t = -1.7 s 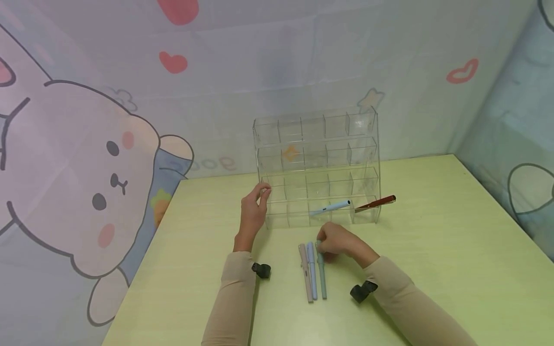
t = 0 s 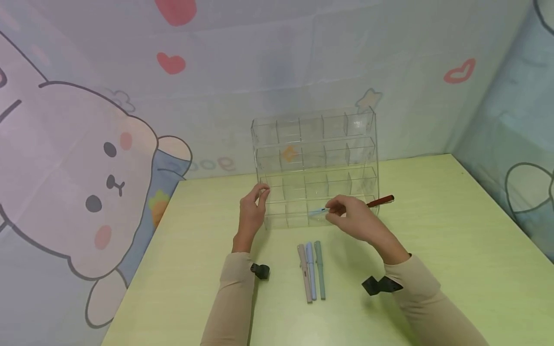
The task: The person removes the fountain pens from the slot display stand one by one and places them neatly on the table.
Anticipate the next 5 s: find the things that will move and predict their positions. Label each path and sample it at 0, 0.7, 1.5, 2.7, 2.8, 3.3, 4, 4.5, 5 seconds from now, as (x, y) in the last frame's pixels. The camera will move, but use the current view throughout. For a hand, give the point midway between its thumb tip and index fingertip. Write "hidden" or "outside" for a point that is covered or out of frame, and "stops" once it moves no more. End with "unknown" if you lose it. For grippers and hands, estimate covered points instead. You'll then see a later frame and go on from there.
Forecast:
dark red fountain pen: (375, 203) (375, 203) (375, 203) (374, 203) (374, 204) (374, 202) (373, 191) (379, 184) (387, 179)
right hand: (322, 209) (352, 187) (372, 183) (372, 203) (372, 203) (370, 200) (369, 188) (380, 167) (386, 160)

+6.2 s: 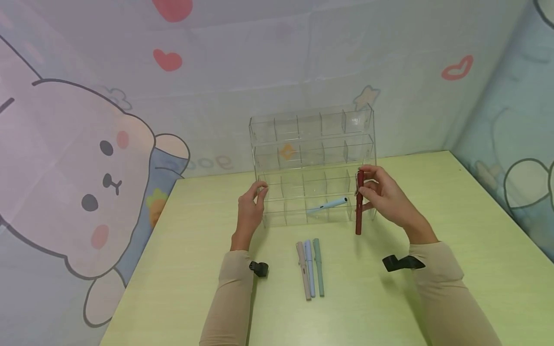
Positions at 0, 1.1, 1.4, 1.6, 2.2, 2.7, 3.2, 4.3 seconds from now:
dark red fountain pen: (359, 202) (341, 242) (335, 251) (334, 255) (330, 262) (331, 264) stops
right hand: (352, 178) (325, 216) (321, 224) (320, 227) (318, 237) (318, 239) (319, 241) (322, 228)

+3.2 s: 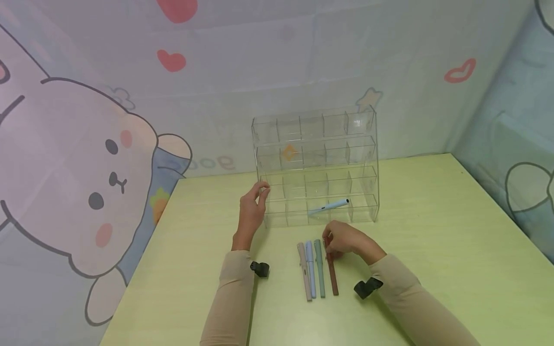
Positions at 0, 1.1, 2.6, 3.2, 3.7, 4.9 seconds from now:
light blue fountain pen: (330, 207) (330, 207) (330, 200) (331, 199) (338, 198) (349, 184)
right hand: (320, 242) (323, 229) (336, 194) (335, 191) (341, 186) (354, 177)

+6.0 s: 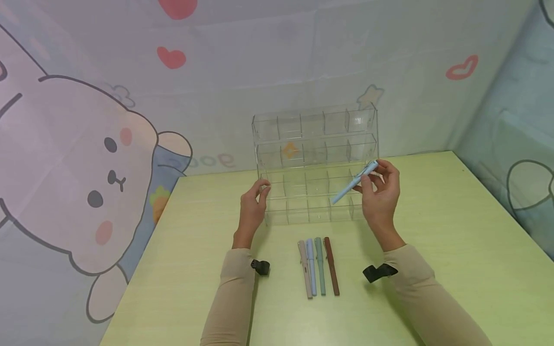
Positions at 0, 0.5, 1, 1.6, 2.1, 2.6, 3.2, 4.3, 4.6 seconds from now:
light blue fountain pen: (355, 182) (352, 185) (347, 197) (346, 211) (349, 225) (350, 237) (344, 259) (342, 264) (342, 264)
right hand: (361, 168) (357, 169) (346, 176) (341, 187) (341, 199) (338, 211) (333, 230) (330, 239) (329, 239)

